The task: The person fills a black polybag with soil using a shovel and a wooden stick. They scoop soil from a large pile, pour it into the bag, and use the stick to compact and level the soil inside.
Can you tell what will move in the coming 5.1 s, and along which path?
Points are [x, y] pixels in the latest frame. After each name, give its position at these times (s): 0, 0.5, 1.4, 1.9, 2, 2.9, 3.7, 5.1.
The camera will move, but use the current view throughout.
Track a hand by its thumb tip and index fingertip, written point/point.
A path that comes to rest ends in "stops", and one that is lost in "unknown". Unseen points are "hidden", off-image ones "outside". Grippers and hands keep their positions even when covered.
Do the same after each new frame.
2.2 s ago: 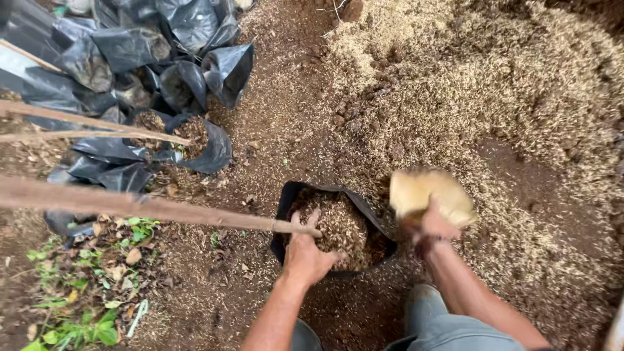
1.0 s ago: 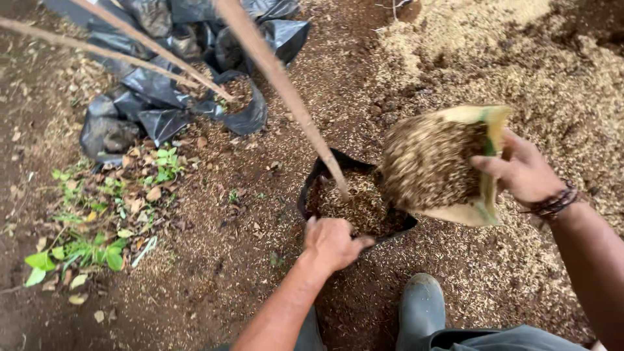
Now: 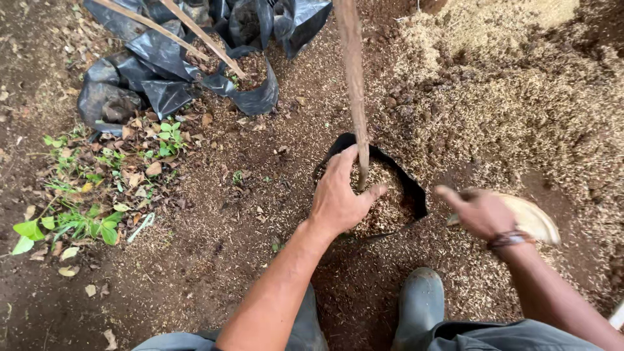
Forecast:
black polybag of soil: [372, 190] [366, 201] [364, 192] [366, 191] [363, 191] [373, 187] [364, 185] [352, 195]
long brown sapling stem: [355, 88] [384, 83] [404, 77] [405, 77] [404, 77] [303, 144] stops
left hand: [383, 190]/[359, 156] [376, 172]/[371, 162] [381, 178]/[379, 178] [386, 178]/[386, 172] [386, 179]/[387, 169] [357, 182]/[332, 167] [315, 204]/[313, 212] [327, 190]/[305, 182]
right hand: [443, 194]/[467, 201] [413, 202]/[418, 213] [393, 157]/[400, 162] [372, 184]/[362, 167] [370, 200]/[357, 181] [408, 172]/[426, 166] [415, 173]/[414, 178] unknown

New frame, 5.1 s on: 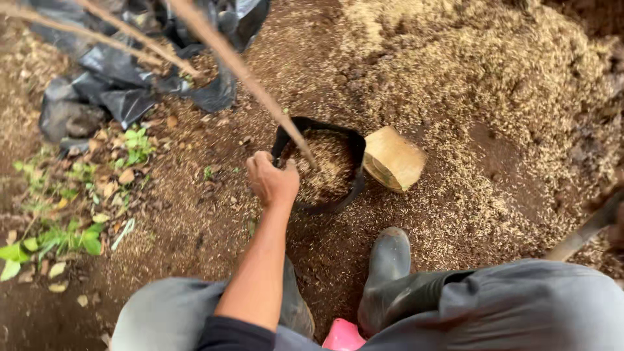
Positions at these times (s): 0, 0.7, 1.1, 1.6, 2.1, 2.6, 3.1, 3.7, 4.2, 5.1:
black polybag of soil: [318, 166] [313, 167] [304, 171] [302, 166] [305, 170] [308, 181] [310, 173] [304, 170] [318, 160] [294, 171]
pale wooden stick: hidden [324, 133] [291, 148] [317, 128] [305, 144] [282, 165] [258, 156] [277, 138] [287, 65] [301, 108]
left hand: [294, 166]/[273, 162] [303, 200]/[298, 201] [303, 201]/[302, 201] [309, 204]/[309, 209] [282, 177]/[281, 179] [279, 171]/[283, 169] [284, 176]/[285, 176] [277, 173]/[275, 172] [277, 195]/[275, 193] [322, 214]/[318, 221]

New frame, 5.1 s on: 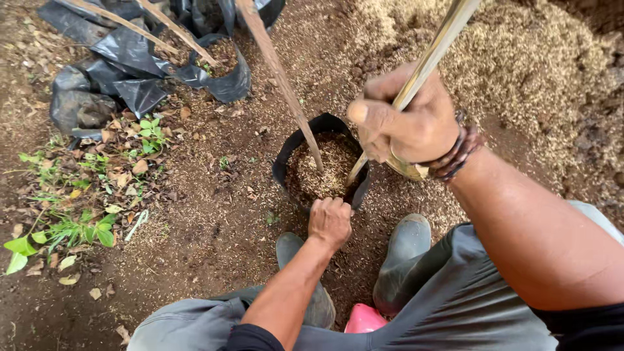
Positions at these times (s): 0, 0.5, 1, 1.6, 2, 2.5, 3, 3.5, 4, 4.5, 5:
black polybag of soil: [321, 164] [316, 163] [325, 166] [325, 170] [320, 168] [320, 171] [319, 185] [317, 192] [317, 192] [317, 192] [316, 187]
long brown sapling stem: [285, 86] [285, 86] [285, 86] [285, 86] [285, 86] [285, 86] [285, 86] [262, 101] [240, 120] [256, 109] [256, 109]
pale wooden stick: [408, 93] [354, 112] [375, 113] [373, 115] [338, 130] [395, 84] [411, 75] [379, 100] [360, 121] [354, 115] [316, 153]
left hand: [348, 207]/[344, 213] [342, 202]/[340, 211] [340, 211]/[339, 214] [331, 216]/[331, 213] [328, 211]/[324, 215] [304, 218]/[303, 217] [373, 200]/[358, 207] [353, 189]/[325, 209] [306, 171]/[308, 197] [354, 202]/[333, 215] [359, 212]/[350, 217]
right hand: [352, 111]/[383, 137] [323, 147]/[343, 159] [341, 131]/[343, 130] [349, 115]/[340, 118] [316, 139]/[334, 156] [344, 67]/[361, 101] [354, 104]/[376, 128] [352, 113]/[341, 103] [346, 137]/[355, 147] [340, 132]/[333, 135] [309, 172]/[315, 174]

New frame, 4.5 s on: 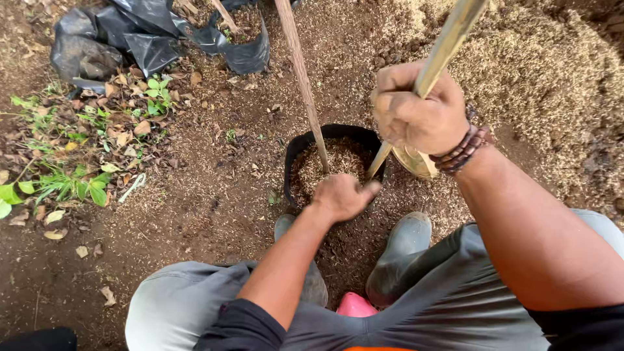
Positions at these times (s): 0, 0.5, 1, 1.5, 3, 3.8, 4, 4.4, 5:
yellowish plastic scoop: [415, 161] [415, 161] [415, 161] [415, 161] [413, 55] [455, 143] stops
long brown sapling stem: [303, 83] [303, 83] [303, 83] [303, 83] [340, 110] [288, 52] [337, 119] [342, 152] [303, 166]
pale wooden stick: [421, 90] [355, 131] [455, 173] [526, 203] hidden hidden [512, 313] stops
left hand: [372, 188]/[348, 200] [374, 199]/[363, 203] [339, 208]/[319, 181] [343, 182]/[320, 172] [329, 182]/[314, 179] [339, 182]/[322, 169] [337, 191]/[318, 166] [328, 186]/[309, 154] [292, 190]/[276, 163]
right hand: [386, 110]/[378, 113] [342, 150]/[347, 153] unknown

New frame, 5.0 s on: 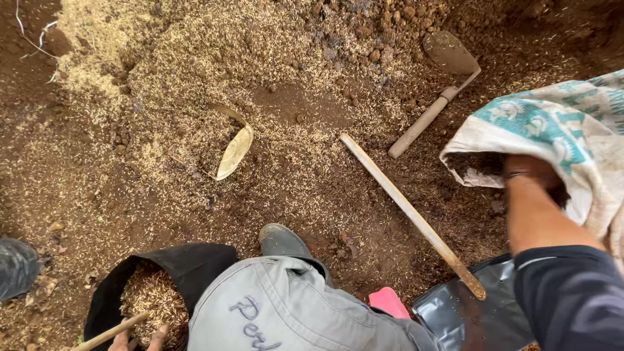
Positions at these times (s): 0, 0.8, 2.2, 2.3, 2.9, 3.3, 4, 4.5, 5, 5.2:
long brown sapling stem: [109, 333] [110, 320] outside outside outside outside outside outside outside outside
white and teal woven sack: [556, 146] [576, 163] hidden hidden hidden [457, 186] stops
left hand: [164, 319]/[127, 314] [161, 308]/[127, 304] [111, 334]/[89, 316] [97, 346]/[77, 332] [120, 342]/[100, 325] [158, 302]/[146, 292] [155, 304]/[141, 298] [154, 307]/[139, 300] [151, 307]/[138, 300] [147, 308]/[134, 302]
right hand: [511, 153]/[528, 159] [497, 193]/[526, 198] [163, 247]/[157, 241] [116, 283]/[112, 276] [143, 291]/[136, 295] [354, 170]/[361, 167] [381, 164]/[389, 150] [396, 201]/[394, 189] [387, 199]/[416, 180] [379, 195]/[400, 171]

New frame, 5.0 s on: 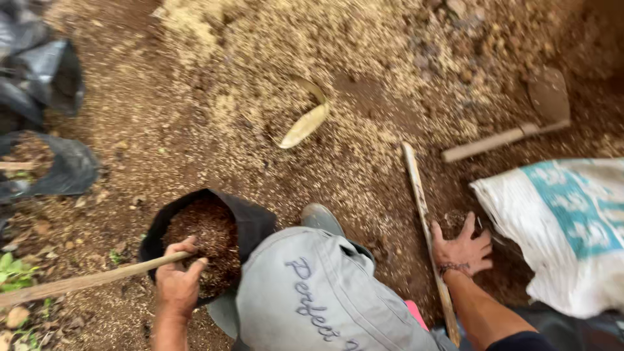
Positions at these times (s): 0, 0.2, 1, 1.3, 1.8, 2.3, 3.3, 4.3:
yellowish plastic scoop: [305, 122] [305, 122] [305, 122] [305, 122] [305, 122] [301, 125] [254, 129] [331, 138]
long brown sapling stem: [96, 276] [31, 296] [3, 253] [11, 256] [8, 254] outside [3, 236] outside
left hand: [204, 259]/[195, 250] [200, 260]/[190, 250] [188, 271]/[179, 251] [181, 275]/[172, 258] [192, 281]/[169, 262] [201, 261]/[164, 247] [168, 264]/[154, 238] [208, 269]/[200, 283]
right hand: [439, 225]/[475, 215] [433, 219]/[460, 201] [264, 181]/[251, 172] [188, 235]/[185, 229] [228, 269]/[208, 265] [275, 134]/[292, 146] [255, 133]/[241, 117] [331, 150]/[343, 117]

